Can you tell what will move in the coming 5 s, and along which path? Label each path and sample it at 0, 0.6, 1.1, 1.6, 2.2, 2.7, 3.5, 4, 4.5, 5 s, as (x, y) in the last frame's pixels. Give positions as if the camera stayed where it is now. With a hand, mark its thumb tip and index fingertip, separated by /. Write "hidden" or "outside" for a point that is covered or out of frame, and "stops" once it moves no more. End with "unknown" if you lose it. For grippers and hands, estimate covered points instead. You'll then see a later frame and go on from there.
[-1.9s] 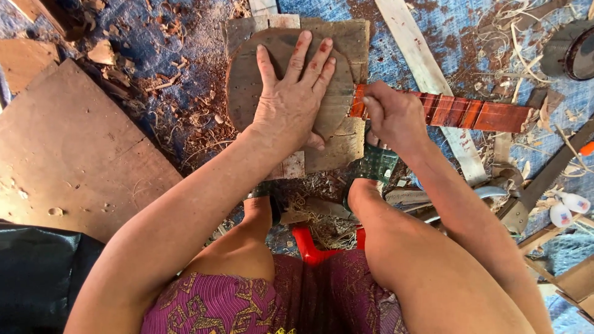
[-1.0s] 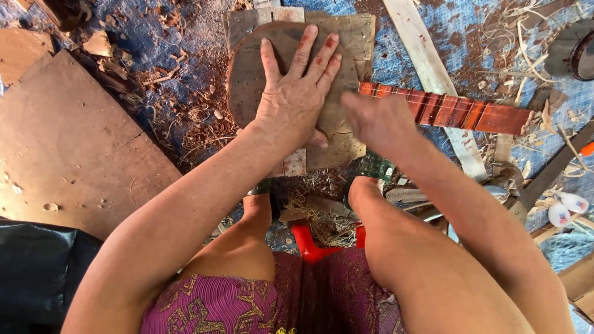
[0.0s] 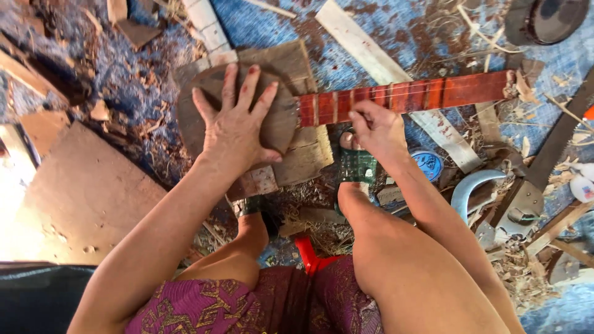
handmade wooden lute with red neck: (348, 105) (348, 105) (348, 105) (357, 106) (297, 118) (268, 128) (247, 137) (218, 144) (196, 152) (145, 162)
left hand: (283, 162)/(275, 81) (280, 163)/(269, 81) (277, 162)/(269, 83) (303, 123)/(320, 69) (320, 136)/(350, 94) (374, 135)/(386, 90) (371, 133)/(386, 97) (332, 141)/(351, 98) (299, 145)/(311, 99) (265, 131)/(258, 86)
right hand: (352, 114)/(350, 114) (439, 103)/(438, 101) (467, 95)/(469, 94) (476, 95)/(482, 95) (437, 105)/(443, 99) (392, 117)/(397, 111) (414, 129)/(413, 125) (389, 113)/(388, 115) (368, 107)/(368, 108) (332, 104)/(332, 99)

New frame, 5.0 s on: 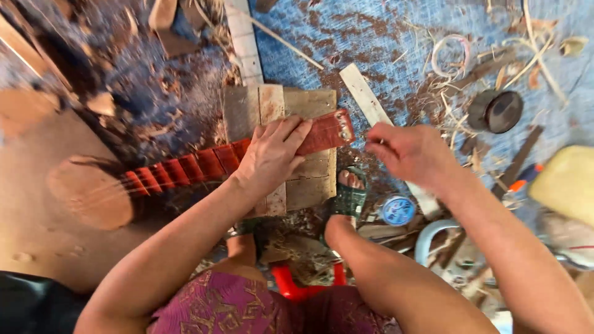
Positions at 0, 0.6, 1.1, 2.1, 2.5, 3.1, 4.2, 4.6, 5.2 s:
handmade wooden lute with red neck: (186, 169) (177, 166) (178, 166) (167, 168) (159, 172) (168, 177) (154, 182) (150, 184) (147, 182)
left hand: (300, 160)/(310, 122) (294, 159)/(313, 125) (287, 156)/(321, 132) (294, 147)/(321, 132) (292, 159)/(320, 146) (282, 162)/(312, 143) (290, 170)/(308, 144) (290, 167)/(302, 139) (294, 164)/(298, 133)
right hand: (370, 150)/(370, 147) (371, 137)/(370, 142) (371, 131)/(370, 136) (337, 165)/(343, 163) (329, 130)/(330, 133) (355, 122)/(355, 126) (322, 132)/(328, 138) (345, 143)/(343, 147) (349, 144)/(351, 150)

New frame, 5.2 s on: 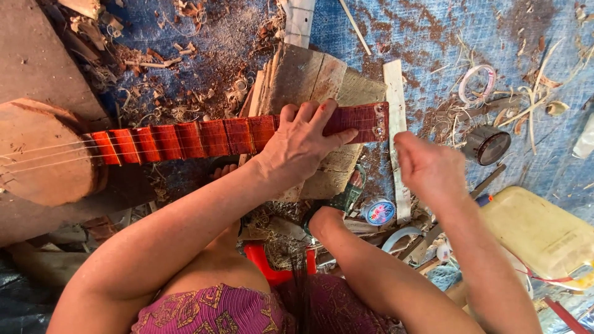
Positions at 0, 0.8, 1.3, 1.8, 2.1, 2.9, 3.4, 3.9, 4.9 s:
handmade wooden lute with red neck: (184, 142) (179, 138) (182, 138) (181, 140) (177, 141) (177, 140) (172, 146) (168, 147) (155, 148)
left hand: (337, 153)/(353, 120) (324, 154)/(349, 138) (315, 155)/(349, 143) (329, 160)/(341, 137) (320, 156)/(338, 135) (316, 153)/(345, 140) (319, 174)/(337, 139) (329, 160)/(328, 166) (318, 175)/(318, 149)
right hand: (397, 147)/(395, 152) (386, 132)/(389, 134) (376, 159)/(377, 163) (364, 135)/(371, 148) (386, 134)/(389, 131) (377, 171)/(376, 169) (356, 177)/(355, 182) (340, 189)/(344, 191) (307, 182)/(306, 184)

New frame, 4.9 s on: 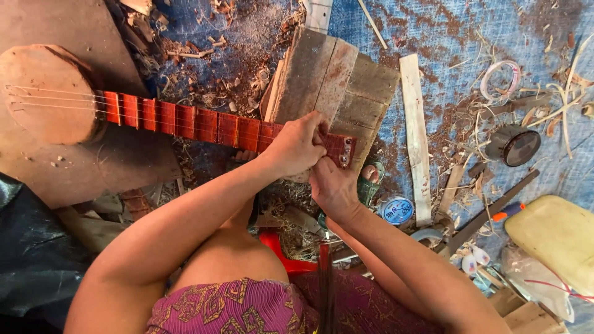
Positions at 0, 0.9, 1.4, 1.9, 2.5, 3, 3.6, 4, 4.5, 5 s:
left hand: (324, 153)/(326, 130) (318, 176)/(319, 144) (324, 170)/(317, 149) (312, 162)/(307, 139) (311, 161)/(305, 155) (311, 163)/(304, 154) (313, 159)/(309, 158) stops
right hand: (316, 165)/(315, 167) (317, 170)/(316, 178) (314, 168)/(313, 177) (330, 143)/(321, 147) (325, 158)/(323, 154) (319, 169)/(319, 168) (329, 166)/(332, 170) (321, 168)/(329, 165) (322, 162)/(325, 163) (325, 171)/(329, 160)

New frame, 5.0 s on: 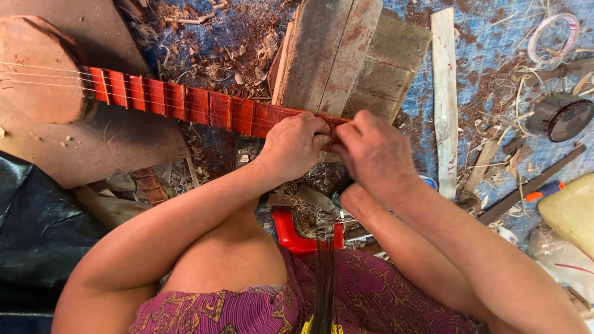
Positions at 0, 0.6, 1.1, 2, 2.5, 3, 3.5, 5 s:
handmade wooden lute with red neck: (169, 99) (168, 100) (169, 99) (177, 88) (178, 86) (163, 95) stops
left hand: (325, 137)/(327, 136) (323, 138)/(326, 138) (324, 137)/(327, 136) (345, 141)/(355, 100) (343, 139)/(356, 96) (338, 141)/(351, 96) (337, 128)/(335, 127) (330, 128)/(324, 125)
right hand: (341, 148)/(346, 137) (342, 133)/(345, 140) (389, 134)/(391, 144) (398, 119)/(395, 133) (405, 109)/(405, 122) (405, 120)/(398, 127) (389, 150)/(388, 158) (348, 109)/(352, 120)

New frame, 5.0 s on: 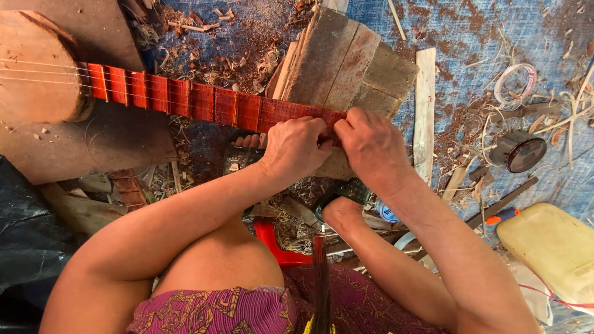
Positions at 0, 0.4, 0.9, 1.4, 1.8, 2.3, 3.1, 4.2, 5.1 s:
handmade wooden lute with red neck: (167, 95) (167, 94) (167, 93) (168, 92) (167, 93) (208, 102) (232, 103) (172, 93) (173, 94)
left hand: (327, 144)/(321, 140) (326, 137)/(323, 134) (323, 134)/(322, 129) (323, 132)/(328, 120) (321, 130)/(321, 124) (316, 136)/(313, 130) (312, 140)/(311, 122) (312, 135)/(324, 130) (324, 128)/(324, 130)
right hand: (345, 127)/(348, 138) (347, 120)/(347, 121) (348, 129)/(344, 127) (341, 131)/(337, 133) (339, 132)/(337, 133) (330, 128)/(329, 137) (339, 134)/(334, 132) (340, 133)/(343, 135) (343, 134)/(342, 133)

